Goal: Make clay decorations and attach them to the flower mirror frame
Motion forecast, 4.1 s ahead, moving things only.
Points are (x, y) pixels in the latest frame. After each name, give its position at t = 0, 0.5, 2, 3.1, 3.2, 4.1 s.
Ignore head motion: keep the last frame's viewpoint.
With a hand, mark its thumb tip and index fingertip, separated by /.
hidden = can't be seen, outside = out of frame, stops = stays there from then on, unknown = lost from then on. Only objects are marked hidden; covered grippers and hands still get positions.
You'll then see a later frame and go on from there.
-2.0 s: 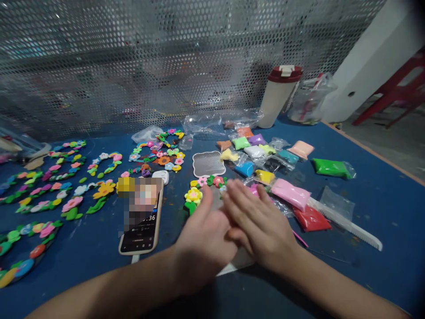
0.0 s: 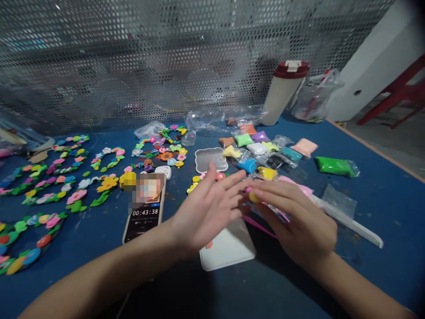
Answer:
yellow clay piece: (254, 197) hidden hidden hidden hidden (238, 208)
left hand: (215, 166)/(255, 174) (219, 175)/(253, 174) (220, 178)/(261, 182) (218, 175)/(269, 183) (215, 175)/(267, 183) (232, 184)/(267, 187)
right hand: (260, 203)/(250, 191) (250, 222)/(242, 189) (250, 229)/(237, 200) (254, 250)/(234, 205) (252, 245)/(234, 200) (241, 223)/(244, 185)

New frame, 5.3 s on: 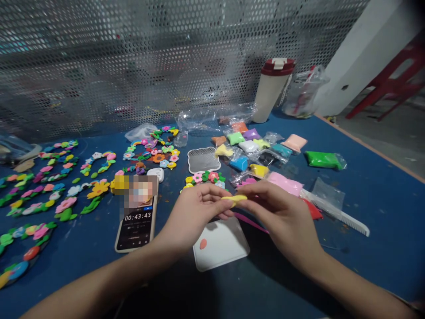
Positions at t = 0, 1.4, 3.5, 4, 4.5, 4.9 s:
yellow clay piece: (234, 199) (236, 202) (222, 221) (240, 215) (233, 225) (229, 231)
left hand: (239, 199)/(235, 199) (234, 206)/(226, 173) (225, 227)/(224, 232) (205, 216)/(199, 213) (196, 263)/(210, 247) (198, 272)/(204, 246)
right hand: (242, 199)/(238, 195) (243, 197)/(231, 198) (238, 216)/(228, 210) (241, 214)/(237, 220) (246, 257)/(220, 234) (232, 259)/(223, 228)

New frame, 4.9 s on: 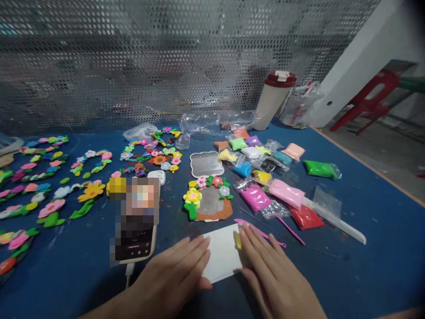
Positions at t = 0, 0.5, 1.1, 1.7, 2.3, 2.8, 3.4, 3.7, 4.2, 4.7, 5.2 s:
yellow clay piece: (238, 240) hidden hidden (242, 249) (235, 253) (236, 252) (225, 247) (220, 245) (226, 248) (227, 245) (227, 245)
white plastic comb: (333, 218) (333, 218) (333, 218) (333, 218) (333, 218) (333, 218) (333, 218) (333, 218) (333, 218) (333, 218) (320, 210)
left hand: (206, 286)/(211, 256) (203, 282)/(210, 256) (203, 282)/(210, 255) (196, 272)/(213, 262) (196, 271)/(219, 265) (191, 263)/(215, 254) (210, 287)/(215, 254) (208, 281)/(216, 253) (208, 283)/(216, 254) (209, 287)/(215, 253) (208, 287)/(215, 252)
right hand: (241, 269)/(234, 237) (236, 280)/(220, 249) (238, 279)/(224, 243) (244, 275)/(228, 243) (244, 274)/(224, 246) (241, 278)/(219, 255) (238, 275)/(222, 242) (240, 285)/(221, 251) (243, 272)/(223, 241) (286, 245)/(270, 224) (330, 217)/(337, 221)

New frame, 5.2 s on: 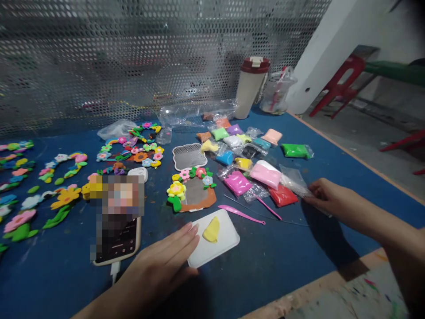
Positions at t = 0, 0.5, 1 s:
white plastic comb: (296, 188) (299, 168) (269, 218)
right hand: (304, 193)/(309, 195) (314, 184)/(309, 174) (294, 238)/(270, 218)

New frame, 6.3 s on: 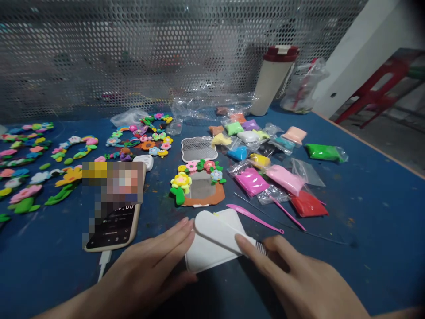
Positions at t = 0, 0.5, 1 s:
white plastic comb: (239, 242) (240, 245) (248, 244)
right hand: (282, 275)/(244, 238) (282, 278)/(243, 242) (298, 275)/(261, 245)

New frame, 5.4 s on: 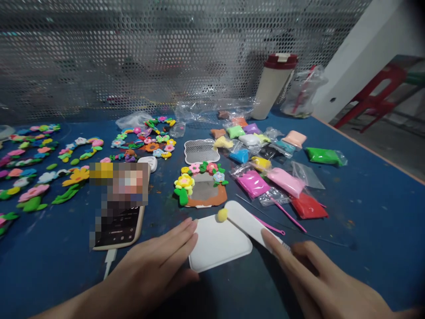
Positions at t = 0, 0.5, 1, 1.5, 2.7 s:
yellow clay piece: (222, 215) (225, 229) (226, 235) hidden (221, 238)
white plastic comb: (262, 234) (265, 243) (257, 240) (243, 240) (256, 236)
left hand: (194, 274)/(198, 240) (195, 275)/(197, 239) (192, 273)/(199, 239) (189, 250)/(202, 227) (179, 227)/(183, 233)
right hand: (299, 274)/(266, 234) (298, 277)/(271, 236) (290, 276)/(257, 241) (281, 272)/(248, 240) (285, 268)/(263, 236)

